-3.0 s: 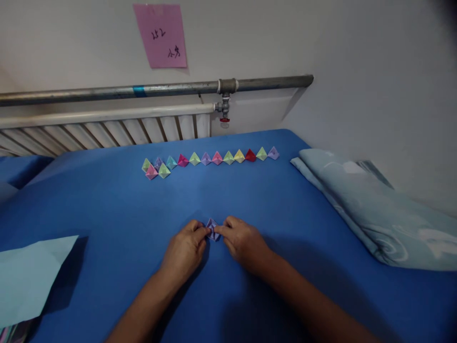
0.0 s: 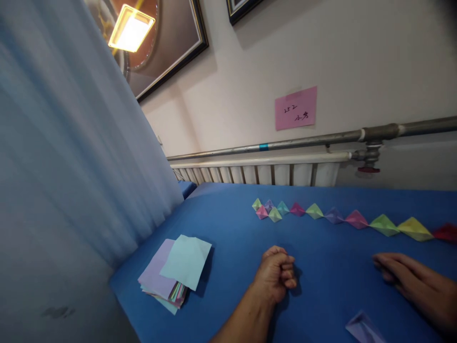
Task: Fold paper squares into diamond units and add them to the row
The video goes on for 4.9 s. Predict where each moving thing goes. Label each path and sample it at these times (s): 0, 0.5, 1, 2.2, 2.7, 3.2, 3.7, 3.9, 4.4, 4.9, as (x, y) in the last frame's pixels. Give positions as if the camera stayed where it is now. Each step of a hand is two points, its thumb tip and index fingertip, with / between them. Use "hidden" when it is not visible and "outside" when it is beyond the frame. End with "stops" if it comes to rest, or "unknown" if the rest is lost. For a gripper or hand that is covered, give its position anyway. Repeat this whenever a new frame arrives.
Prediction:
purple folded paper diamond: (365, 330) (365, 330) (365, 330) (365, 330) (365, 330) (365, 330) (365, 330) (365, 330) (365, 330) (373, 337)
left hand: (297, 259)/(280, 254) (297, 260)/(281, 254) (299, 257)/(285, 254) (300, 264)/(286, 257) (299, 266)/(287, 258) (301, 265)/(289, 257) (304, 264)/(294, 259) (310, 269)/(299, 264) (338, 309)/(340, 308) (347, 317)/(348, 325)

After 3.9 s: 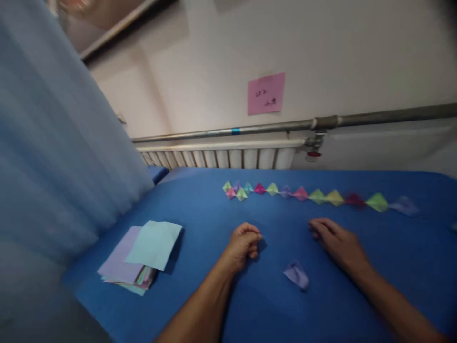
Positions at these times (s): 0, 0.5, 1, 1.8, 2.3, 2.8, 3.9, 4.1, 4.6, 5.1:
left hand: (264, 236)/(257, 233) (282, 263)/(283, 261) (287, 267)/(287, 272) (286, 276)/(303, 285) (287, 270)/(291, 272) (291, 270)/(289, 270) (285, 278)/(301, 281) (283, 278)/(300, 282) (288, 279)/(301, 286) (283, 273)/(290, 275)
right hand: (314, 222)/(310, 226) (331, 283)/(320, 285) (321, 283)/(303, 278) (316, 288)/(297, 281) (321, 280)/(309, 278) (301, 272)/(296, 262) (322, 292)/(299, 280) (321, 293)/(299, 283) (320, 292)/(298, 283) (325, 290)/(309, 283)

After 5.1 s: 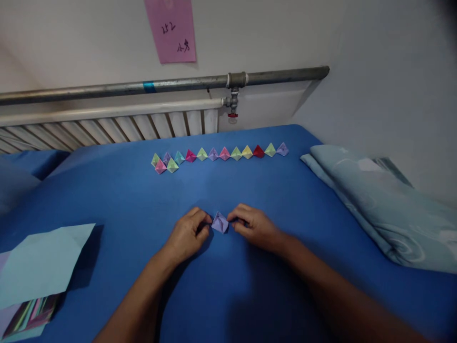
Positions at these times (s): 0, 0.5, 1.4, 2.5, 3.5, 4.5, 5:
purple folded paper diamond: (220, 223) (223, 225) (184, 167) stops
left hand: (206, 226)/(212, 225) (207, 226)/(211, 228) (209, 231)/(216, 233) stops
right hand: (236, 225)/(225, 225) (232, 228)/(225, 232) (191, 172)/(187, 174) (193, 168)/(191, 171) (188, 173)/(187, 175) (184, 170)/(187, 166) (184, 170)/(188, 166)

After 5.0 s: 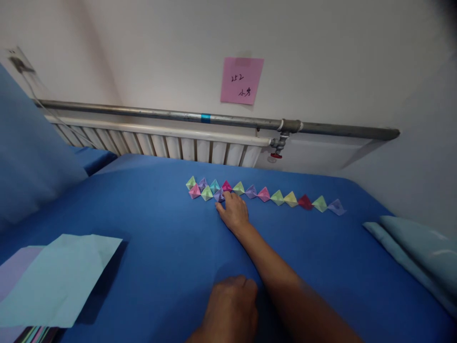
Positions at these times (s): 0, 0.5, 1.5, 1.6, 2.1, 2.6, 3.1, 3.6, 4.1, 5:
light blue paper square: (59, 278) (59, 278) (59, 278) (59, 278) (59, 278) (59, 278) (59, 278) (59, 278) (59, 278) (107, 295)
left hand: (243, 298)/(252, 303) (244, 299)/(251, 301) (243, 298)/(251, 302) (243, 298)/(251, 301) (242, 297)/(252, 301) (243, 296)/(251, 301) (244, 296)/(253, 299) (237, 298)/(241, 295) (92, 334)/(102, 302) (112, 337)/(124, 315)
right hand: (219, 202)/(223, 197) (219, 200)/(223, 197) (223, 202)/(223, 198) (229, 207)/(224, 206) (222, 209)/(218, 205) (230, 209)/(224, 209) (266, 256)/(257, 259) unknown

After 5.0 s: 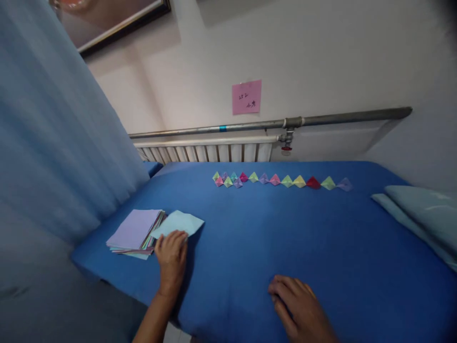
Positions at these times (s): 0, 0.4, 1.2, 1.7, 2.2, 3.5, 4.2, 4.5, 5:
light blue paper square: (177, 227) (240, 282) (233, 295) (234, 295) (235, 294) (248, 295) (245, 299) (244, 296) (242, 289)
left hand: (183, 239)/(187, 234) (232, 314)/(243, 313) (210, 309)/(212, 307) (210, 297)/(205, 307) (231, 325)/(245, 314) (228, 322)/(236, 308) (249, 327)/(255, 319) (246, 322)/(251, 313) (242, 308)/(243, 311)
right hand: (274, 291)/(265, 290) (299, 310)/(286, 286) (265, 316)/(262, 318) (262, 298)/(269, 313) (260, 295)/(249, 270) (272, 303)/(260, 287) (293, 334)/(272, 315) (280, 320)/(271, 316) (276, 309)/(275, 314)

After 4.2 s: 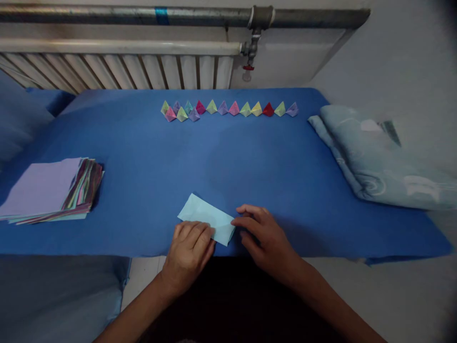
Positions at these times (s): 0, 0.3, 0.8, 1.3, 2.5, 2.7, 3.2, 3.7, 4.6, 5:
light blue paper square: (207, 219) (206, 217) (205, 213) (204, 213) (199, 215) (198, 217) (201, 217) (219, 239) (223, 235) (223, 229)
left hand: (211, 237)/(216, 230) (209, 234)/(213, 227) (205, 226)/(206, 228) (205, 225)/(204, 228) (202, 240)/(210, 226) (208, 247)/(209, 230) (204, 234)/(208, 227) (207, 242)/(212, 246) (210, 227)/(219, 225) (213, 229)/(222, 227)
right hand: (246, 229)/(231, 223) (236, 224)/(229, 224) (233, 218)/(233, 221) (233, 216)/(234, 220) (228, 224)/(226, 224) (228, 231)/(223, 227) (224, 232)/(220, 224) (220, 233)/(214, 235) (213, 206)/(205, 192) (230, 229)/(222, 222)

